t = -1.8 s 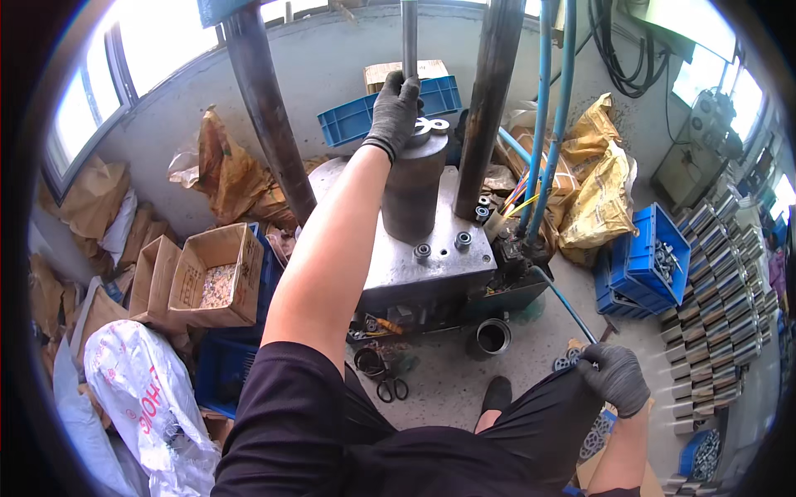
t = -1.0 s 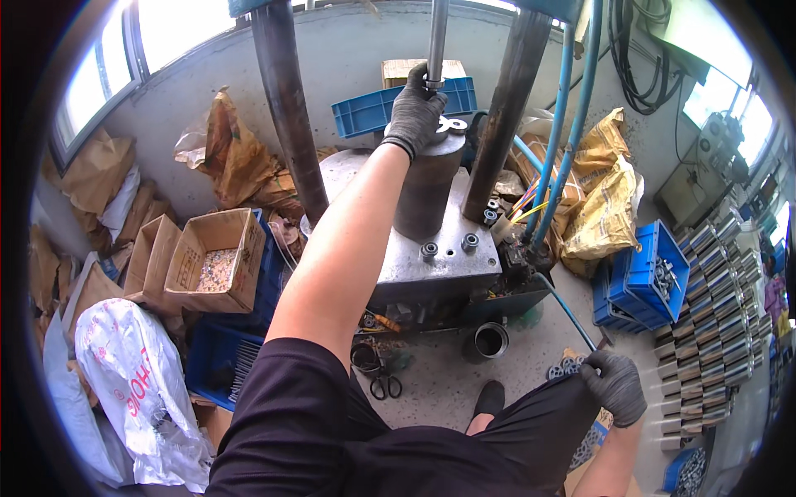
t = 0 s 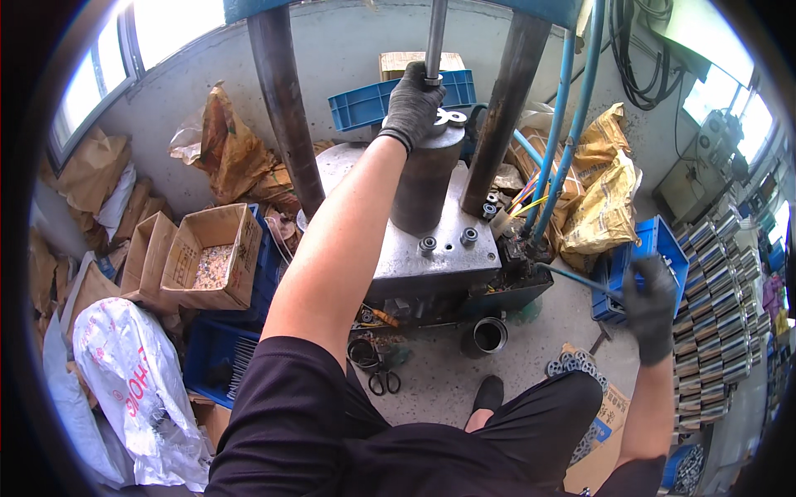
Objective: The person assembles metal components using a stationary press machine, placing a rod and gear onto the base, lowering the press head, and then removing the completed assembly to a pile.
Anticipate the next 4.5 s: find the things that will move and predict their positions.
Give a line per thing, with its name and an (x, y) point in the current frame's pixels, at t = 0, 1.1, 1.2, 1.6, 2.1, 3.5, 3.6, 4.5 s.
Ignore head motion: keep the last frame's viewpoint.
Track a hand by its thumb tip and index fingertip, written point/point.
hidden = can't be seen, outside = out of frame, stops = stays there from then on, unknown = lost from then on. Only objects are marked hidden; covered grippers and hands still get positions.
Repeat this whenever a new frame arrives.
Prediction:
blue press lever with ball knob: (585, 281) (572, 303) (572, 309) (572, 315) (573, 309) (575, 308) (576, 308) (594, 243)
steel sleeve tube: (437, 39) (436, 42) (437, 44) (435, 50) stops
left hand: (442, 89)/(430, 71) (424, 76)/(436, 76) (424, 78)/(437, 75) (421, 83)/(438, 78) (423, 85)/(440, 80) (425, 87)/(440, 84) (425, 88)/(440, 84) (429, 76)/(434, 84)
right hand: (632, 272)/(632, 259) (596, 360)/(592, 350) (590, 373)/(587, 363) (586, 378)/(587, 369) (593, 369)/(588, 359) (596, 364)/(590, 351) (596, 366)/(590, 353) (629, 171)/(631, 168)

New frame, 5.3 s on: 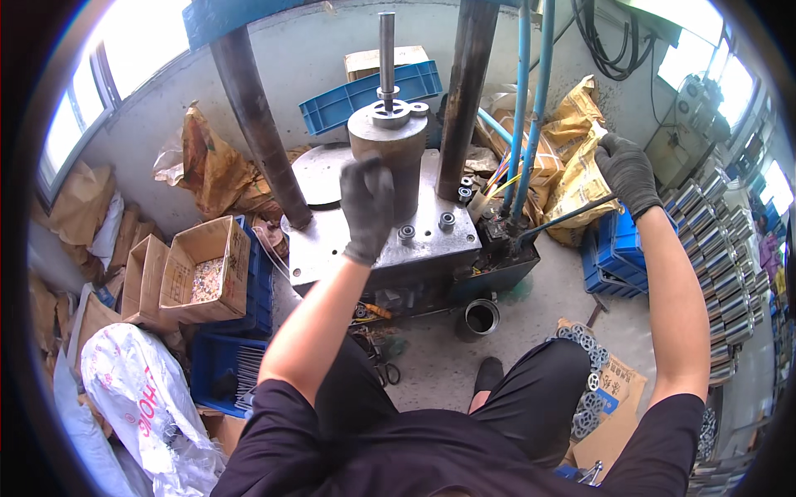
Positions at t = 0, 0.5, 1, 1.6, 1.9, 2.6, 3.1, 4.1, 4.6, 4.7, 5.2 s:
blue press lever with ball knob: (572, 215) (569, 236) (578, 273) stops
steel sleeve tube: (387, 52) (387, 52) (387, 52) (387, 52) (387, 52) (384, 54) (375, 52) (386, 53) (349, 51) (304, 79) (301, 79)
steel shaft with gear assembly: (389, 112) (389, 112) (389, 112) (389, 112) (389, 112) (389, 110) (383, 105) (389, 108) (387, 98) (370, 96) (376, 97)
small ball bearing: (405, 231) (409, 228) (423, 232) (436, 284) (445, 272) (440, 278) (431, 274) (404, 115) (407, 113) stops
left hand: (386, 172)/(379, 161) (409, 240)/(410, 232) (418, 238)/(417, 229) (432, 272)/(436, 253) (394, 208)/(389, 185) (398, 97)/(381, 89) (391, 98)/(387, 91) (398, 102)/(391, 91) (393, 87)/(377, 73) (372, 80)/(346, 68) (368, 84)/(352, 82)
right hand: (600, 148)/(604, 146) (614, 197)/(616, 194) (516, 309)/(511, 289) (438, 294)/(437, 275) (442, 284)/(447, 270) (438, 288)/(439, 273) (433, 284)/(435, 273) (411, 119)/(414, 106) (409, 118)/(410, 109) (405, 118)/(408, 111) (400, 117)/(410, 99)

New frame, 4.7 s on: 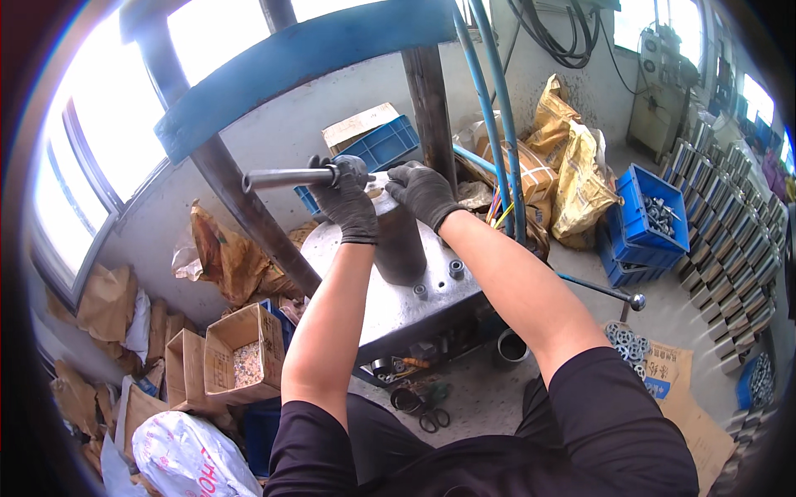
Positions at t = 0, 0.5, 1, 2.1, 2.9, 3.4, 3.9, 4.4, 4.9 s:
blue press lever with ball knob: (593, 286) (593, 286) (593, 286) (556, 229) (567, 239) (558, 277) (565, 287) stops
steel sleeve tube: (289, 178) (286, 176) (303, 134) (297, 124) (357, 76) stops
steel shaft with gear assembly: (353, 173) (359, 171) (368, 159) (360, 152) (384, 145) stops
left hand: (349, 159)/(324, 153) (348, 162)/(333, 164) (362, 149)/(349, 147) (352, 141)/(352, 143) (384, 122)/(373, 118) stops
right hand: (391, 183)/(393, 174) (387, 184)/(391, 163) (480, 241)/(470, 220) (558, 152)/(558, 145) (574, 186)/(573, 172) (588, 305)/(581, 290) (604, 328)/(595, 317) (605, 338)/(600, 330) (604, 338)/(599, 329)

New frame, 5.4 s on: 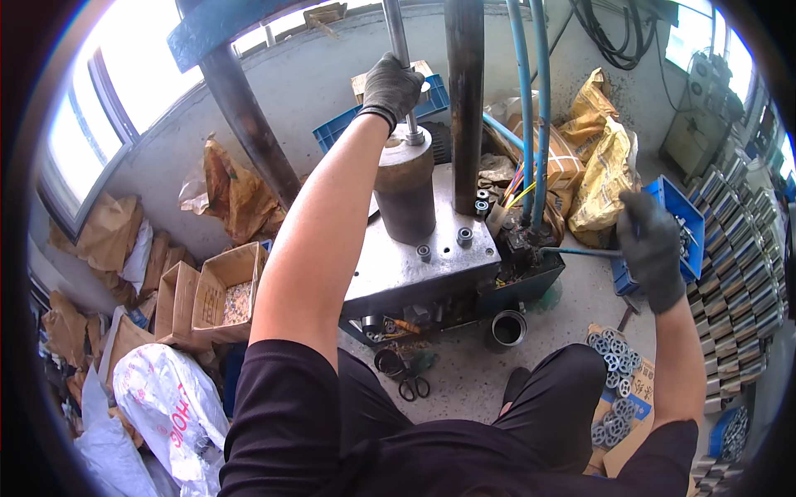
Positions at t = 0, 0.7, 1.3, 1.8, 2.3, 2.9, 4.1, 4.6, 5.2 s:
blue press lever with ball knob: (585, 252) (574, 272) (574, 289) (574, 282) (578, 289) (576, 288) (581, 227) (577, 271) (597, 280)
steel sleeve tube: (396, 29) (389, 28) (386, 26) (387, 27) (392, 26) (392, 28) (338, 208) (385, 248) (393, 265)
steel shaft with gear assembly: (410, 98) (405, 96) (402, 96) (403, 97) (408, 96) (406, 97) (404, 171) (420, 282) (415, 300)
small ball bearing: (414, 139) (410, 138) (408, 139) (409, 140) (414, 139) (412, 139) hidden (448, 315) (427, 337)
left hand: (412, 77)/(399, 71) (412, 76)/(401, 70) (413, 75)/(399, 71) (411, 78)/(399, 73) (415, 78)/(401, 73) (413, 78)/(401, 73) (414, 159)/(398, 145) (395, 264)/(420, 257) (391, 266)/(422, 278)
right hand: (621, 214)/(620, 198) (615, 307)/(604, 293) (599, 352)/(597, 345) (600, 337)/(596, 326) (600, 349)/(596, 339) (600, 348)/(596, 338) (601, 153)/(600, 146) (616, 272)/(614, 262) (489, 324)/(485, 318)

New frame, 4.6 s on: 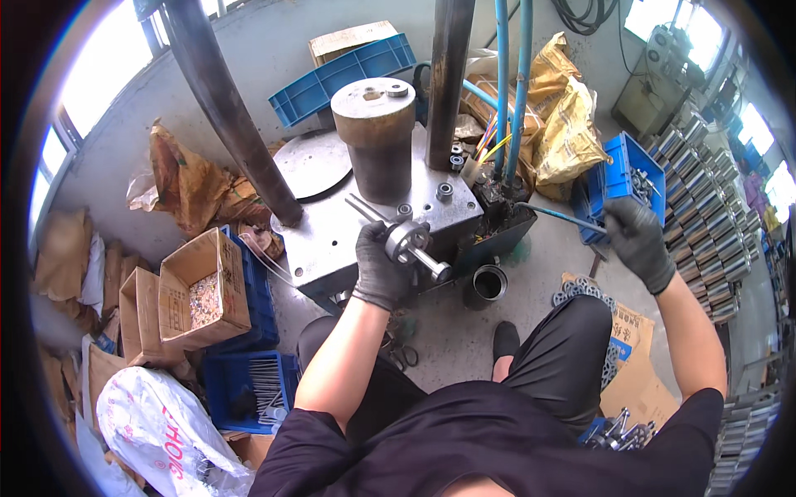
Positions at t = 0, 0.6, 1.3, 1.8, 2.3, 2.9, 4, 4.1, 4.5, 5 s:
steel sleeve tube: (368, 209) (375, 226) (372, 211) stops
steel shaft with gear assembly: (408, 241) (403, 261) (441, 300) (634, 342) (639, 461) (601, 442) (605, 449) hidden hidden hidden
small ball bearing: (442, 272) (421, 299) (541, 351) (623, 383) hidden hidden hidden hidden hidden hidden
left hand: (381, 224)/(405, 215) (375, 227)/(407, 237) (443, 270)/(450, 264) (481, 281)/(489, 262) (486, 312)/(500, 298) (481, 316)/(493, 302) (479, 324)/(489, 305) (479, 324)/(489, 305) (338, 287)/(334, 264) (333, 458)/(334, 456)
right hand: (610, 214)/(608, 205) (484, 276)/(478, 272) (444, 295)/(443, 286) (653, 331)/(641, 316) (632, 461)/(637, 456) (592, 445)/(600, 445) (596, 456)/(599, 445) (599, 457)/(598, 442) (611, 283)/(608, 268) (520, 265)/(512, 258)

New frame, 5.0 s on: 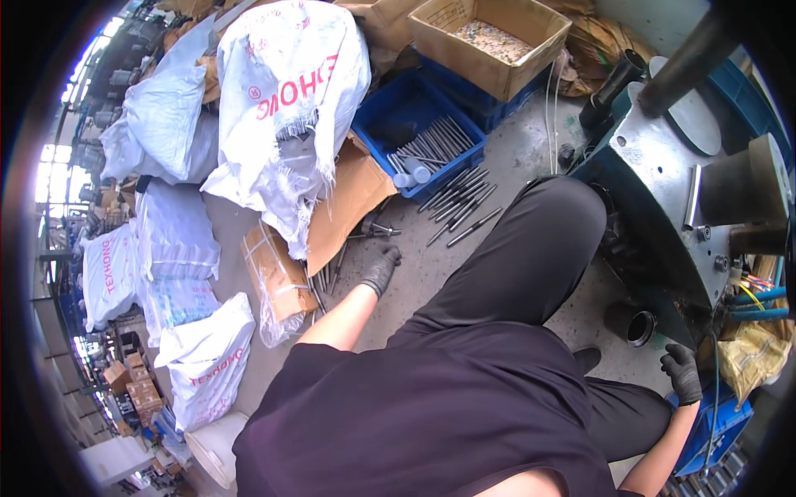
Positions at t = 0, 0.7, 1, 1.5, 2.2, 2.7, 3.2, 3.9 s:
bare steel shaft: (383, 229) (401, 234) (385, 233) (383, 228) (389, 214) (434, 169) (723, 206) (692, 267)
left hand: (397, 249)/(399, 248) (411, 233)/(398, 237) (398, 230)/(380, 228) (394, 239)/(390, 237) (381, 199)/(378, 207) (449, 189)/(447, 182) (717, 225)/(720, 213) (675, 270)/(679, 267)
right hand: (664, 360)/(666, 347) (674, 383)/(675, 376) (670, 375)/(671, 368) (673, 374)/(673, 367) (653, 378)/(656, 366) (665, 365)/(673, 348) (718, 301)/(727, 295) (710, 260)/(715, 263)

